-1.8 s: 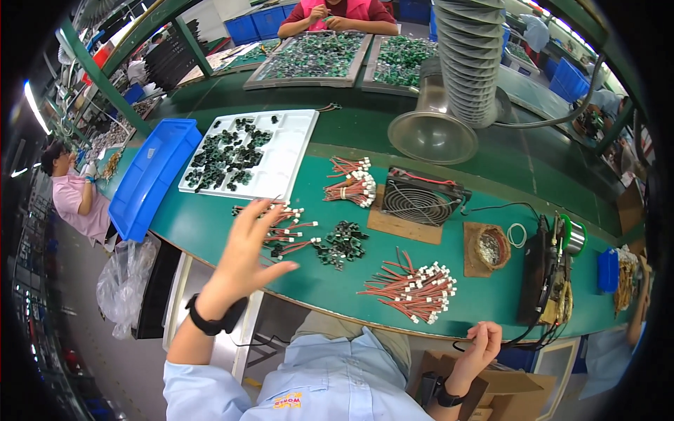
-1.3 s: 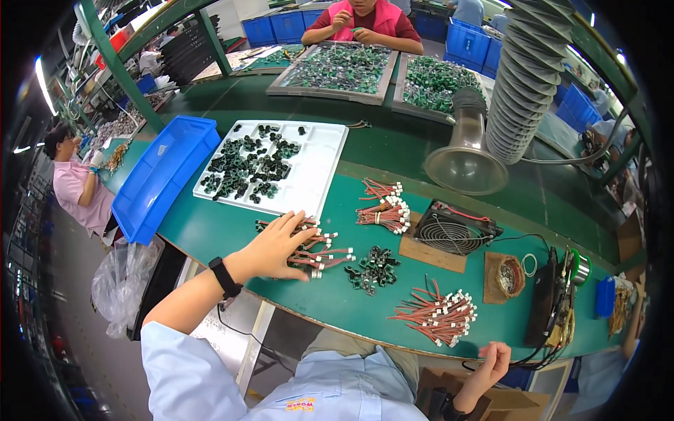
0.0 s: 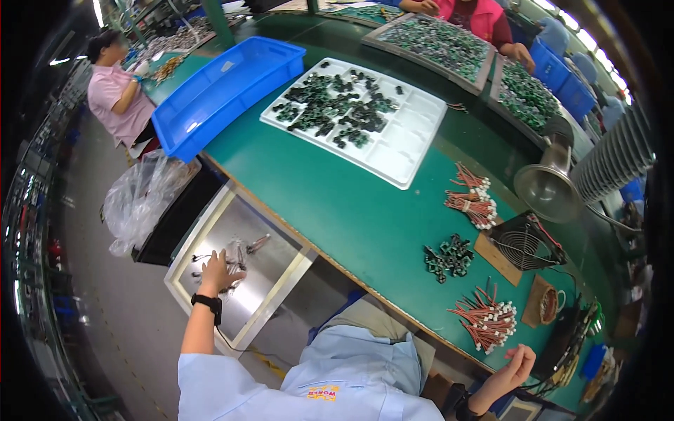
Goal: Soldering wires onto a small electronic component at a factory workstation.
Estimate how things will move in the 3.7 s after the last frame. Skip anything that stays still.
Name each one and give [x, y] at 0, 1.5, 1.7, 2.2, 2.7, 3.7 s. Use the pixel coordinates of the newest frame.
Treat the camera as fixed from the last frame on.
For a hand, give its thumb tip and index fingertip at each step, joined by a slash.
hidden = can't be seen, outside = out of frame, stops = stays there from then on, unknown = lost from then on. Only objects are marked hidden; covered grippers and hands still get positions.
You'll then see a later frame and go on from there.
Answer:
bunch of wired circuit boards: [229, 265] [235, 281] stops
white compartment tray of components: [355, 118] [333, 155] [346, 157] [340, 129] [343, 129] [337, 143]
left hand: [233, 268]/[221, 252] [279, 211]/[277, 191] [305, 221]/[308, 202] [372, 181]/[359, 168] [284, 175]/[272, 160] [311, 197]/[306, 183]
right hand: [523, 350]/[519, 348] [509, 359]/[504, 360] [514, 356]/[510, 356] [516, 356]/[514, 355] [511, 350]/[508, 351] [510, 360]/[505, 359]

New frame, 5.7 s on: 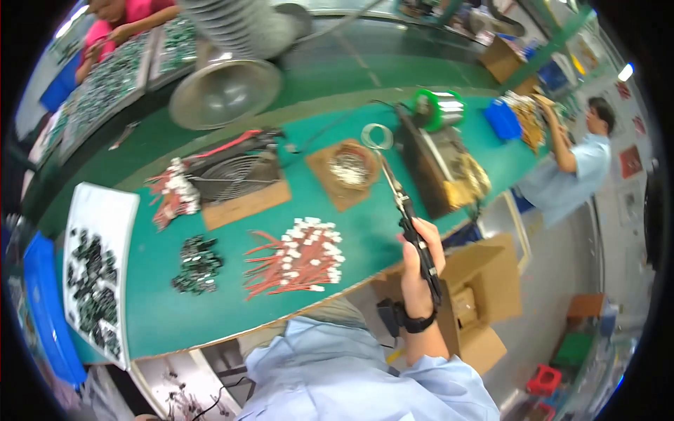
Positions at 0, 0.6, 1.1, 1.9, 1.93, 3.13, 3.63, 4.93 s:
black soldering iron: [416, 238] [374, 249] [370, 252] [378, 250] [378, 250] [293, 296] [303, 301] [367, 266]
pile of small green-black circuit boards: [198, 265] [198, 265] [212, 274] [214, 275] [215, 274] [215, 283] stops
left hand: outside [216, 291]/[201, 243] [244, 316]/[237, 275] [246, 303]/[241, 295] [247, 302]/[243, 294] [270, 314]/[259, 311] [283, 331]/[281, 330] [146, 306]/[149, 303]
right hand: [404, 240]/[410, 218] [360, 271]/[369, 253] [355, 272]/[367, 255] [361, 275]/[374, 254] [362, 276]/[374, 255] [289, 315]/[285, 304] [308, 322]/[296, 313] [350, 292]/[368, 270]

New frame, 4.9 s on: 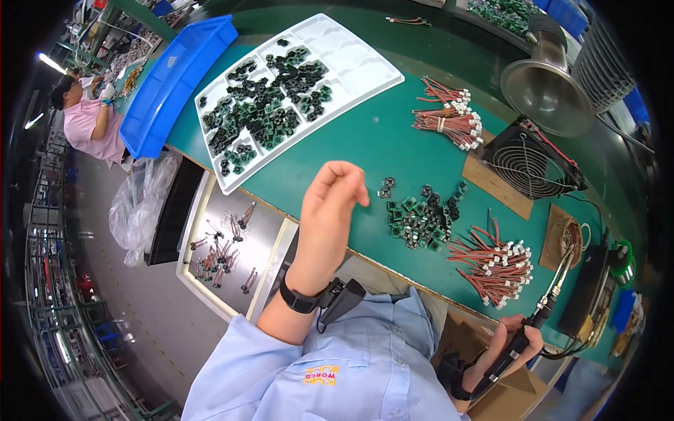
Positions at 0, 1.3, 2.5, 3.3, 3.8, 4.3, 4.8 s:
black soldering iron: [530, 324] [507, 312] [495, 289] stops
small green-black circuit board: hidden [390, 236] [437, 315] stops
left hand: [347, 172]/[352, 173] [387, 247]/[385, 228] [430, 312]/[447, 298] [433, 313]/[447, 300] [430, 314]/[442, 300] stops
right hand: [501, 329]/[525, 326] [473, 316]/[493, 323] [444, 319]/[489, 306] [450, 322]/[494, 309] stops

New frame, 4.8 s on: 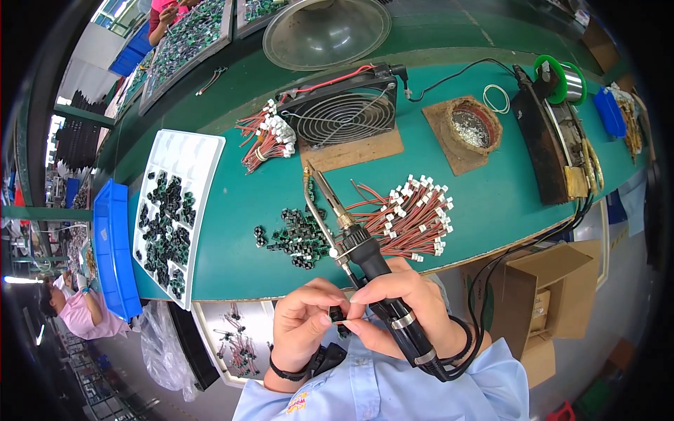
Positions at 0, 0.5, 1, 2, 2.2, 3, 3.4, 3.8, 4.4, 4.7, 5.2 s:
small green-black circuit board: [339, 320] [339, 320] [339, 319] [339, 320] [339, 320] [340, 320] [341, 321] [342, 322] [341, 322] [344, 322] [353, 320]
red-black wire with white connector: [358, 320] [358, 320] [358, 320] [358, 319] [359, 319] [360, 320] [360, 320] [361, 321] [362, 321] [364, 320] [369, 311]
left hand: [326, 320]/[334, 303] [326, 319]/[334, 302] [326, 318]/[333, 300] [326, 319]/[332, 301] [326, 318]/[332, 302] [327, 318]/[334, 302] [329, 319]/[334, 304] [330, 319]/[335, 305] [330, 320]/[336, 304] [333, 320]/[338, 306] [345, 323]/[345, 308]
right hand: [353, 318]/[355, 296] [353, 318]/[355, 296] [353, 317]/[355, 295] [353, 317]/[357, 297] [354, 317]/[356, 295] [354, 319]/[363, 293] [353, 319]/[363, 294] [356, 321]/[366, 296] [358, 320]/[362, 298] [356, 319]/[368, 294] [367, 315]/[368, 294]

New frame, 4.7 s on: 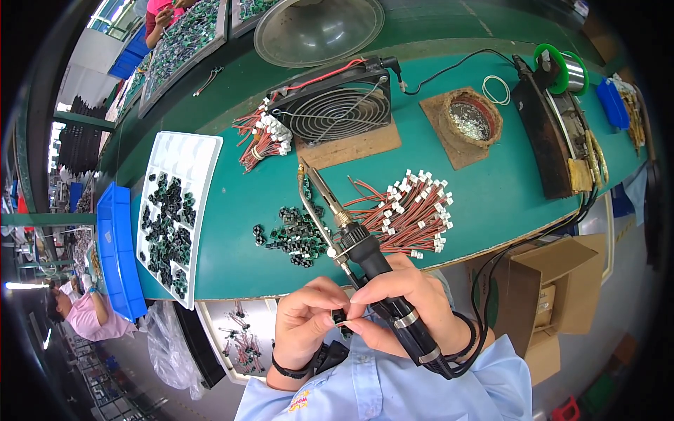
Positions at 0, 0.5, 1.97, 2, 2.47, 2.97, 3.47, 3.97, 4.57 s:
black soldering iron: [372, 261] [381, 262] [417, 310] [419, 312] [420, 316] [424, 314] [425, 314] [425, 315] [499, 256]
small green-black circuit board: [341, 321] [349, 320] [333, 254] [333, 255] [335, 259] [337, 260] [337, 261] [337, 262] [325, 271]
red-black wire with white connector: [359, 320] [365, 310] [351, 229] [350, 229] [349, 236] [351, 238] [353, 239] [352, 239] [345, 249]
left hand: [330, 319]/[335, 305] [342, 323]/[341, 307] [324, 254]/[321, 254] [323, 255]/[321, 254] [331, 262]/[325, 260] [334, 264]/[329, 261] [336, 265]/[330, 262] [335, 267]/[328, 261] [316, 270]/[311, 268]
right hand: [352, 318]/[362, 294] [364, 314]/[362, 294] [407, 329]/[414, 305] [408, 331]/[414, 307] [410, 341]/[422, 311] [413, 335]/[421, 310] unknown

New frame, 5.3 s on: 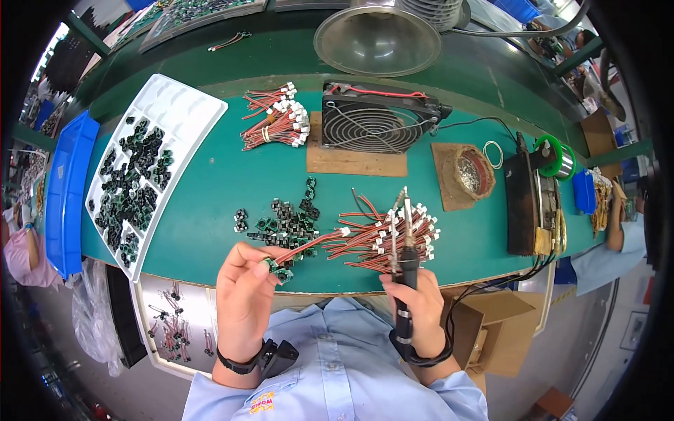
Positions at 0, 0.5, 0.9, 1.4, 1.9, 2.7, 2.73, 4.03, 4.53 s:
black soldering iron: [406, 274] [369, 256] [395, 250] [421, 248] [411, 256] [388, 262] [386, 263] hidden [382, 265]
small green-black circuit board: [278, 269] [272, 273] [273, 265] [312, 274] [330, 281] [338, 294] [337, 294] stops
red-black wire with white connector: [311, 244] [301, 248] [294, 239] [334, 248] [359, 268] [351, 287] [350, 287] [339, 295] [339, 298]
red-black wire with white connector: hidden hidden [365, 261] [360, 266] [361, 297] [362, 313] [362, 314] hidden [369, 317]
left hand: [266, 266]/[265, 262] [257, 270]/[256, 266] [259, 265]/[257, 259] [302, 275]/[299, 267] [321, 282]/[321, 267] [326, 288]/[340, 273] [326, 288]/[340, 274] [328, 289]/[332, 275] [326, 293]/[329, 278]
right hand: [390, 291]/[393, 279] [362, 279]/[353, 260] [366, 268]/[365, 258] [376, 264]/[402, 259] [366, 292]/[398, 275] [351, 312]/[378, 286] [350, 313]/[377, 287] unknown

